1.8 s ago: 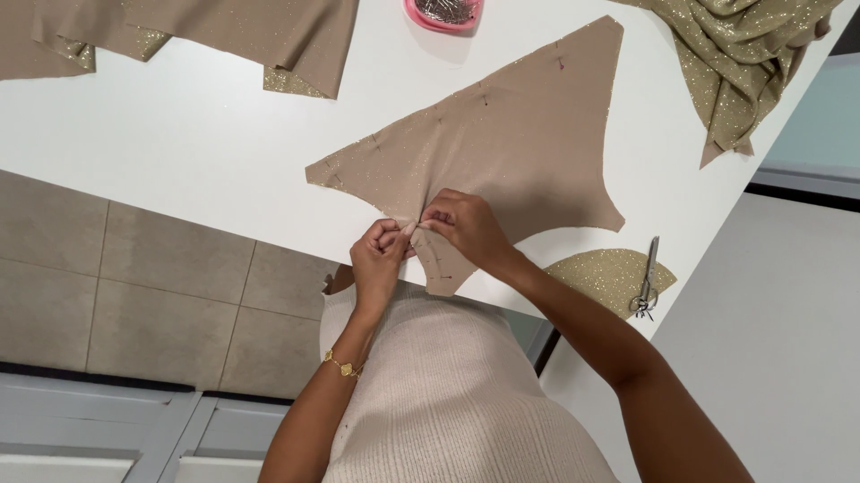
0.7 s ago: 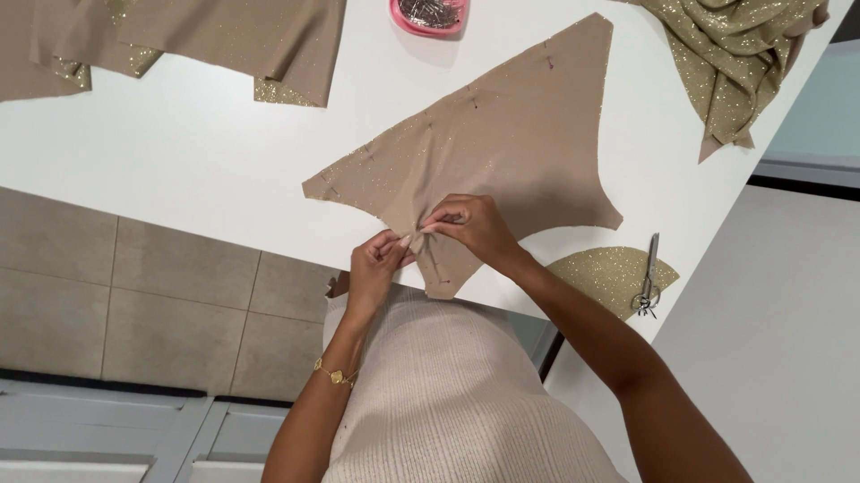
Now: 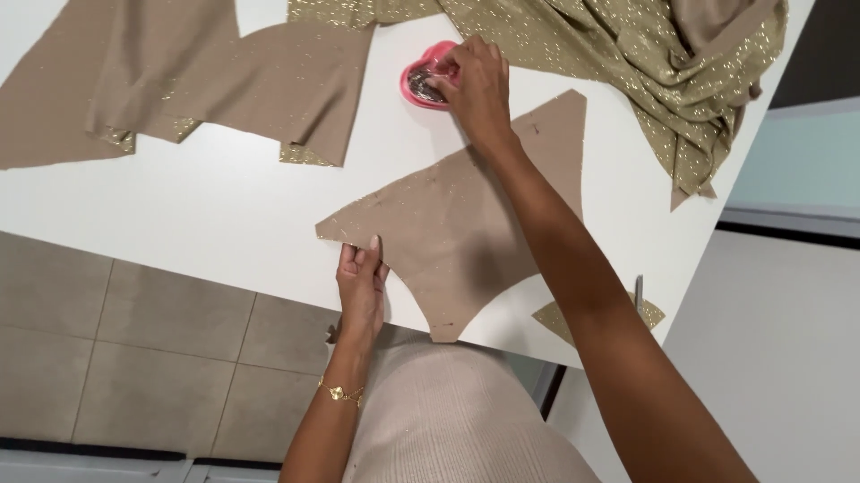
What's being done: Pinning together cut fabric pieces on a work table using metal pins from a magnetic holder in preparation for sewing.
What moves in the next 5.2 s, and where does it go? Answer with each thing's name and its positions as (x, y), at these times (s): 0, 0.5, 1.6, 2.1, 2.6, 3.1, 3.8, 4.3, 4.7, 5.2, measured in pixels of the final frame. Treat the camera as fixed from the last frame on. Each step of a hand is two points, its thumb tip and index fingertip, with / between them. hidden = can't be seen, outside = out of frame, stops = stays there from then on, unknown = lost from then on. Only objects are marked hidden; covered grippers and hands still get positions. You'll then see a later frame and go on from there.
tan cut fabric panel: (470, 221) (468, 221) (482, 211) stops
left hand: (377, 241)/(357, 267) (378, 253)/(382, 256) (407, 265)/(403, 272) (403, 265)/(402, 273) (399, 268)/(402, 270) (406, 268)/(402, 272) (404, 271)/(397, 262) (406, 269)/(402, 268) stops
right hand: (428, 80)/(440, 70) (423, 66)/(429, 68) (423, 253)/(424, 243) (422, 255)/(416, 249) (420, 254)/(413, 253) (421, 257)/(419, 256) (416, 259)/(413, 258) (420, 255)/(414, 252) (420, 253)/(421, 253) (419, 252)/(423, 253)

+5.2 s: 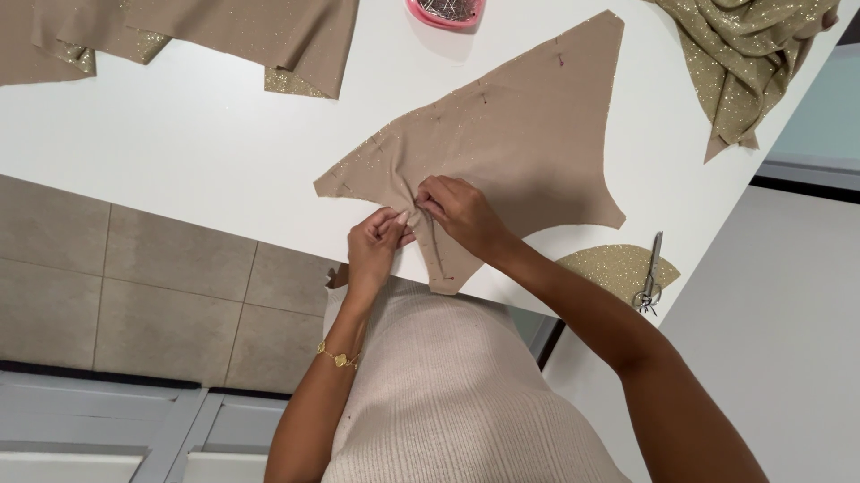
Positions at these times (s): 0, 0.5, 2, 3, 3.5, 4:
tan cut fabric panel: (492, 156) (491, 160) (474, 172) (485, 165) stops
metal sewing pin: hidden hidden outside (378, 183) (386, 184) (392, 184)
left hand: (403, 219)/(408, 214) (377, 200)/(382, 202) (376, 193)/(362, 224) (373, 193)/(384, 201) (382, 200)/(383, 200) (384, 201)/(384, 194)
right hand: (421, 204)/(425, 204) (419, 228)/(422, 180) outside (383, 178)/(381, 160) (395, 179)/(388, 173) (399, 184)/(396, 176)

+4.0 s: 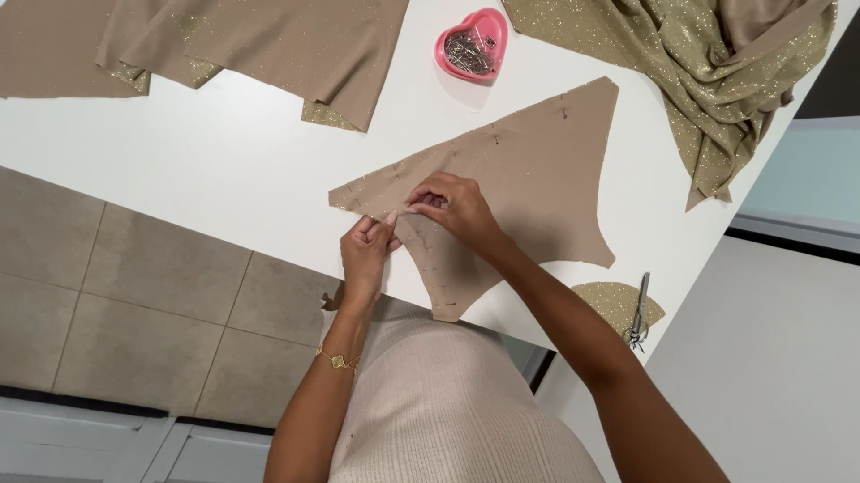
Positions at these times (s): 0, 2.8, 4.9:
tan cut fabric panel: (492, 196) (510, 198) hidden
right hand: (412, 207)/(409, 200) (414, 203)/(415, 203) (483, 46)/(484, 46)

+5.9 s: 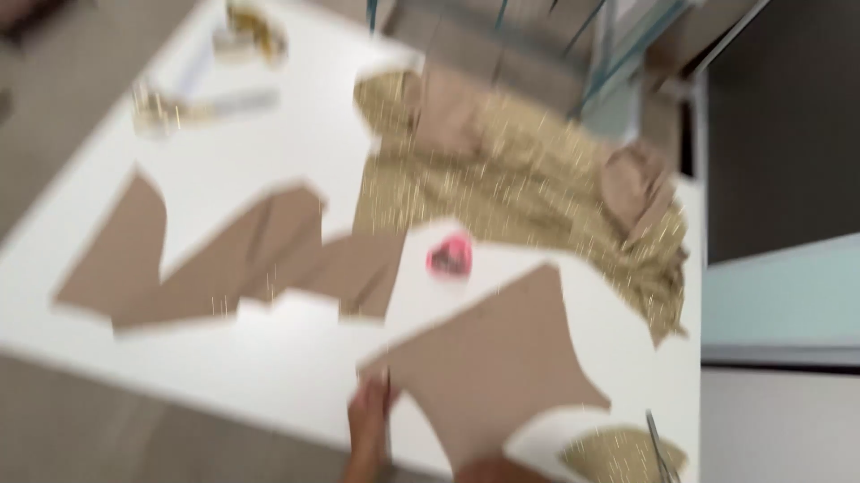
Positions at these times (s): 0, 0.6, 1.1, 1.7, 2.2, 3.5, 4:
tan cut fabric panel: (486, 369) (495, 356) (495, 357) (495, 357) (494, 356) (485, 352) (508, 353)
left hand: (379, 379)/(388, 374) (399, 381)/(399, 383) (399, 381)/(399, 384) (401, 387)/(402, 386) (403, 386)/(405, 382) (441, 393)/(444, 356) (473, 409)/(482, 365)
right hand: outside (414, 369)/(416, 367) (413, 364)/(416, 363) (411, 371)/(413, 369) (411, 368)/(414, 367) (504, 354)/(523, 329) (571, 392)/(603, 376)

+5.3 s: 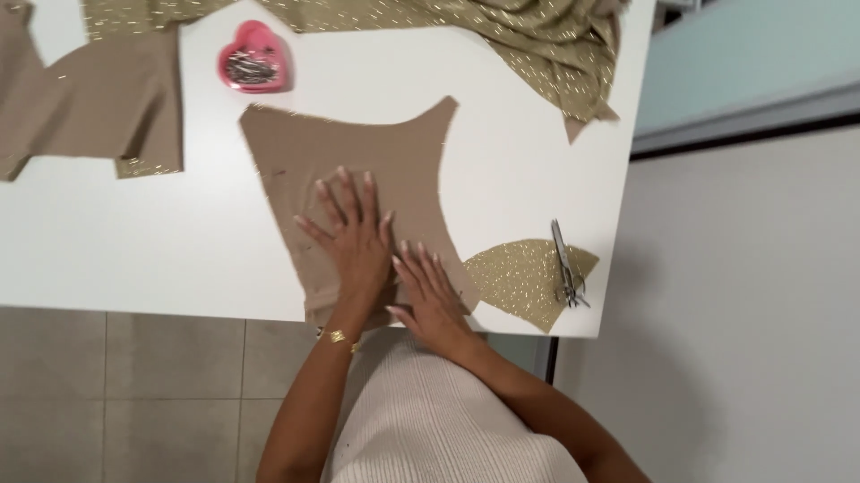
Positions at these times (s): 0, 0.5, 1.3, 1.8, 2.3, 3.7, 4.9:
tan cut fabric panel: (363, 208) (307, 205) (352, 214) (375, 232) (332, 223) (321, 206) (369, 214)
small gold glitter fabric scrap: (528, 279) (528, 279) (558, 272) (551, 276) stops
left hand: (391, 213)/(367, 175) (338, 196)/(290, 171) (438, 223)/(416, 181) (362, 233)/(338, 192) (252, 270)/(240, 224) (221, 268)/(208, 244) (268, 270)/(251, 271)
right hand: (386, 305)/(393, 258) (367, 251)/(352, 217) (527, 282)/(520, 250) (419, 255)/(425, 217) (285, 99)/(278, 83) (258, 235)/(272, 232) (284, 326)/(290, 305)

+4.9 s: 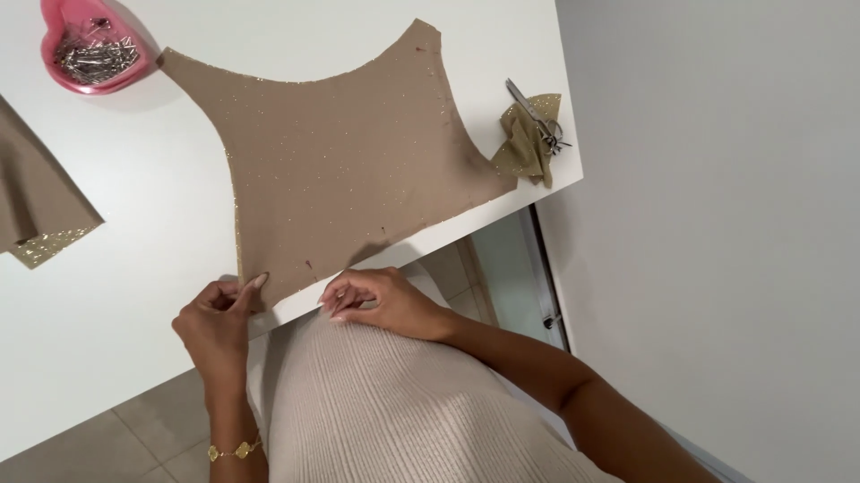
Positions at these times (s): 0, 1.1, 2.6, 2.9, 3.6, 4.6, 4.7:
metal sewing pin: (322, 307) (257, 286) (256, 287) (256, 287) (261, 255) (257, 252) (253, 254)
left hand: (267, 280)/(250, 291) (249, 284)/(245, 285) (245, 285)/(232, 274) (243, 286)/(233, 273) (244, 268)/(243, 266) (255, 260)/(248, 260) (250, 256)/(237, 256)
right hand: (330, 317)/(322, 296) (265, 285)/(259, 281) (268, 288)/(266, 270) (270, 288)/(265, 277) (277, 254)/(268, 237) (266, 255)/(256, 233) (265, 255)/(255, 233)

